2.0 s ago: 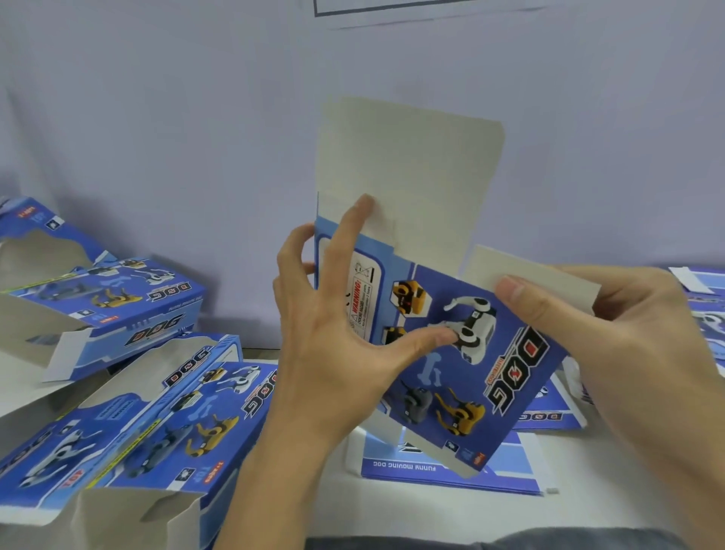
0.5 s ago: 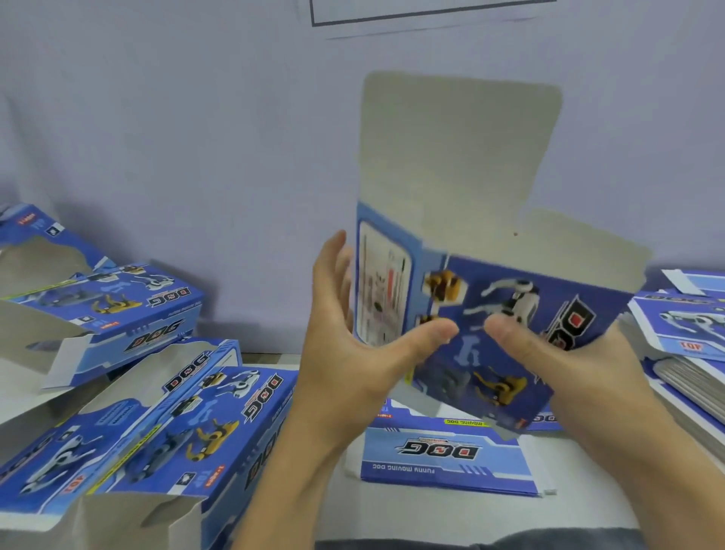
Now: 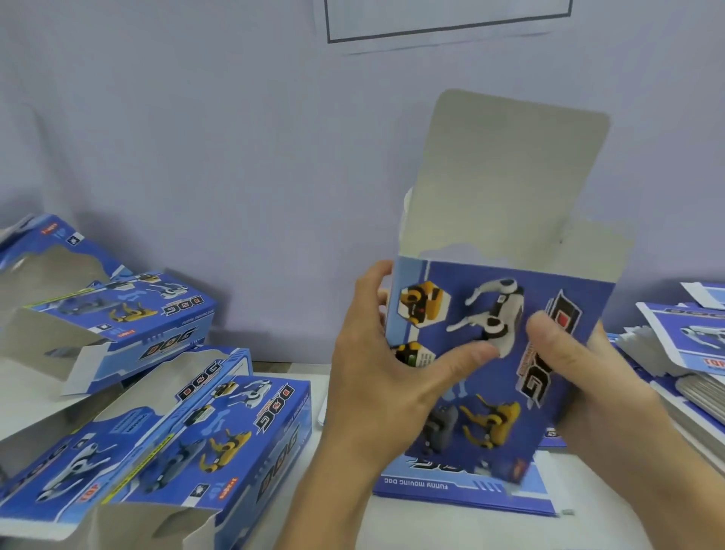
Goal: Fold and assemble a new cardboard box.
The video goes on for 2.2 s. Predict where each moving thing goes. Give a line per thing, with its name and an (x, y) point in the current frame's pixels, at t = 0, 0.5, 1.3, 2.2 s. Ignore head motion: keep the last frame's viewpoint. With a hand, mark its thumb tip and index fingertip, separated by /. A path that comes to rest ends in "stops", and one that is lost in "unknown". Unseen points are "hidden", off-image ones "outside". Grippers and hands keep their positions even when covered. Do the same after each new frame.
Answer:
blue robot dog cardboard box: (493, 352) (497, 364) (440, 388) (467, 405)
left hand: (500, 344)/(430, 271) (476, 313)/(442, 277) (441, 293)/(369, 210) (389, 290)/(408, 270)
right hand: (540, 329)/(515, 260) (540, 285)/(531, 257) (472, 325)/(527, 222) (507, 312)/(492, 275)

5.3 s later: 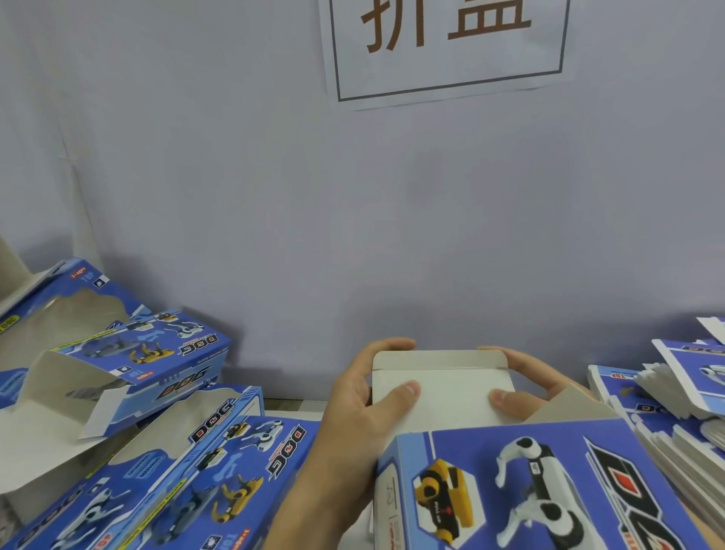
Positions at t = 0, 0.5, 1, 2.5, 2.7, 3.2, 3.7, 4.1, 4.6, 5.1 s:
blue robot dog cardboard box: hidden (517, 483) (511, 427) (460, 448) (459, 444) (459, 447) (463, 450) stops

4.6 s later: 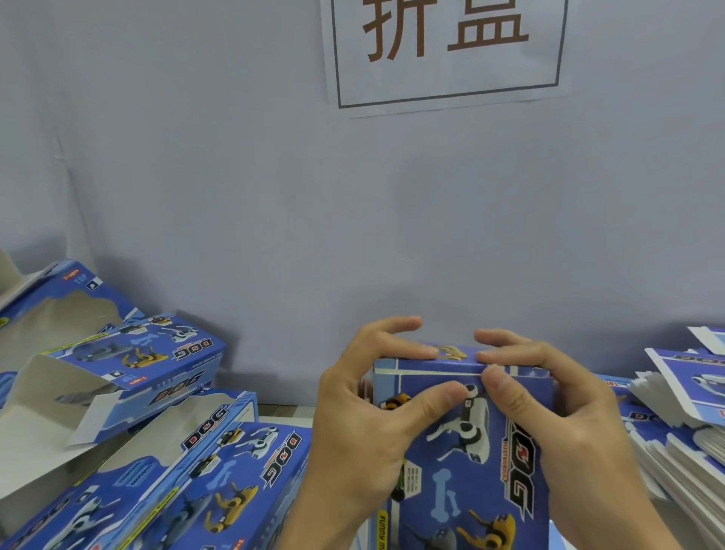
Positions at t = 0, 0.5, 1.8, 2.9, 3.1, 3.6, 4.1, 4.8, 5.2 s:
blue robot dog cardboard box: (462, 465) (461, 464) (467, 376) (436, 506) (438, 507) (433, 500) (472, 516) (463, 541) (476, 528)
left hand: (465, 388)/(440, 354) (455, 383)/(440, 369) (407, 362)/(359, 332) (383, 382)/(370, 340) (379, 376)/(394, 364) (342, 360)/(362, 352) (369, 354)/(367, 338) (427, 398)/(424, 368) (415, 376)/(423, 361)
right hand: (493, 384)/(474, 366) (501, 376)/(473, 368) (503, 381)/(543, 328) (477, 395)/(464, 382) (470, 391)/(457, 359) (485, 432)/(459, 345) (491, 401)/(432, 399) (473, 393)/(466, 365) (496, 388)/(492, 362)

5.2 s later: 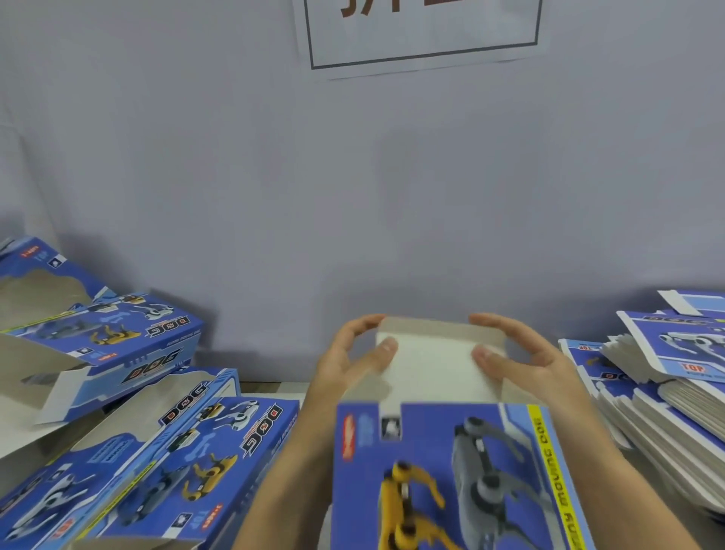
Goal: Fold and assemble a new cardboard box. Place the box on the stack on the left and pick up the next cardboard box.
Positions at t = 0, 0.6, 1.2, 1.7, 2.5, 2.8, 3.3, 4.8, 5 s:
blue robot dog cardboard box: (451, 482) (433, 330) outside hidden hidden hidden hidden hidden hidden
blue robot dog cardboard box: (536, 442) (536, 442) (536, 442) (442, 441) (456, 326) (441, 333) (416, 350) (444, 352) (439, 350)
left hand: (393, 342)/(400, 326) (353, 348)/(361, 332) (51, 301)/(103, 275) (401, 498)/(414, 438) (354, 355)/(340, 337) (356, 326)/(333, 292) (447, 367)/(325, 282) (439, 364)/(358, 298) (434, 360)/(345, 287)
right hand: (472, 350)/(468, 324) (632, 350)/(595, 324) (481, 400)/(457, 394) (418, 493)/(410, 424) (503, 337)/(485, 333) (544, 300)/(532, 302) (448, 345)/(496, 288) (475, 295)/(471, 281) (510, 467)/(454, 266)

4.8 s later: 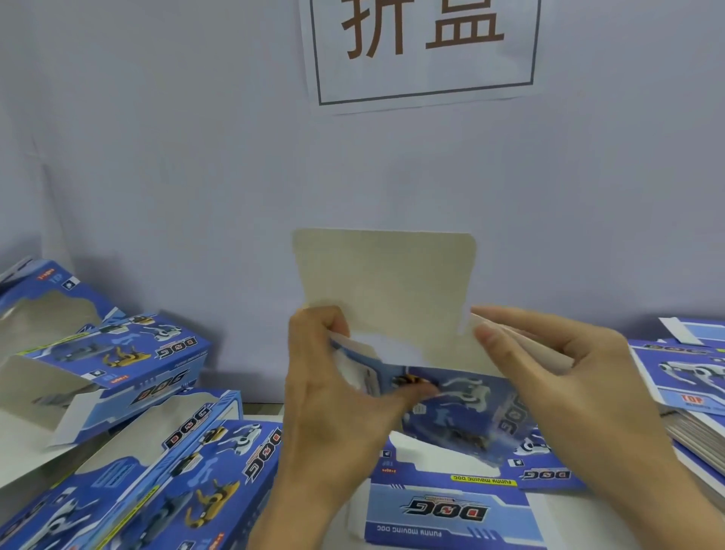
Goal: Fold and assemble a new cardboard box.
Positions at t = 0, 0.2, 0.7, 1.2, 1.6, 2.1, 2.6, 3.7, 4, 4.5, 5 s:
blue robot dog cardboard box: (442, 391) (436, 391) (472, 401) (466, 387) (440, 369) (435, 384) (443, 406) (449, 441) (438, 446) (442, 450) (446, 466)
left hand: (439, 394)/(360, 330) (434, 392)/(348, 318) (466, 400)/(410, 307) (471, 409)/(420, 336) (434, 346)/(410, 366) (393, 342)/(360, 301) (411, 354)/(384, 283) (431, 333)/(384, 282) (422, 341)/(371, 285) (410, 334)/(396, 346) (364, 332)/(344, 291)
right hand: (473, 331)/(469, 315) (504, 509)/(453, 302) (481, 420)/(471, 334) (482, 352)/(486, 296) (472, 347)/(520, 269) (479, 345)/(459, 318) (476, 355)/(487, 293) (475, 325)/(488, 289) (471, 329)/(454, 319) (459, 323)/(442, 332) (484, 337)/(465, 302)

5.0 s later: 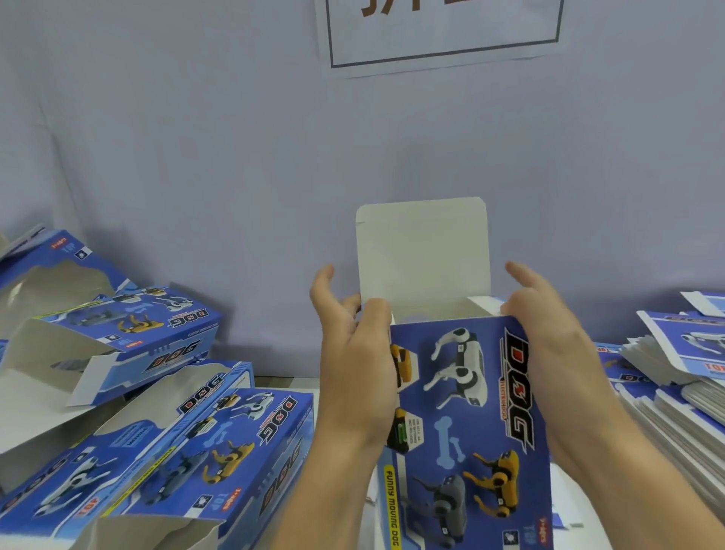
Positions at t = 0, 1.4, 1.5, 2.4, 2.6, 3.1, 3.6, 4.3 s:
blue robot dog cardboard box: (464, 425) hidden hidden hidden hidden (513, 478) (498, 453) (491, 382)

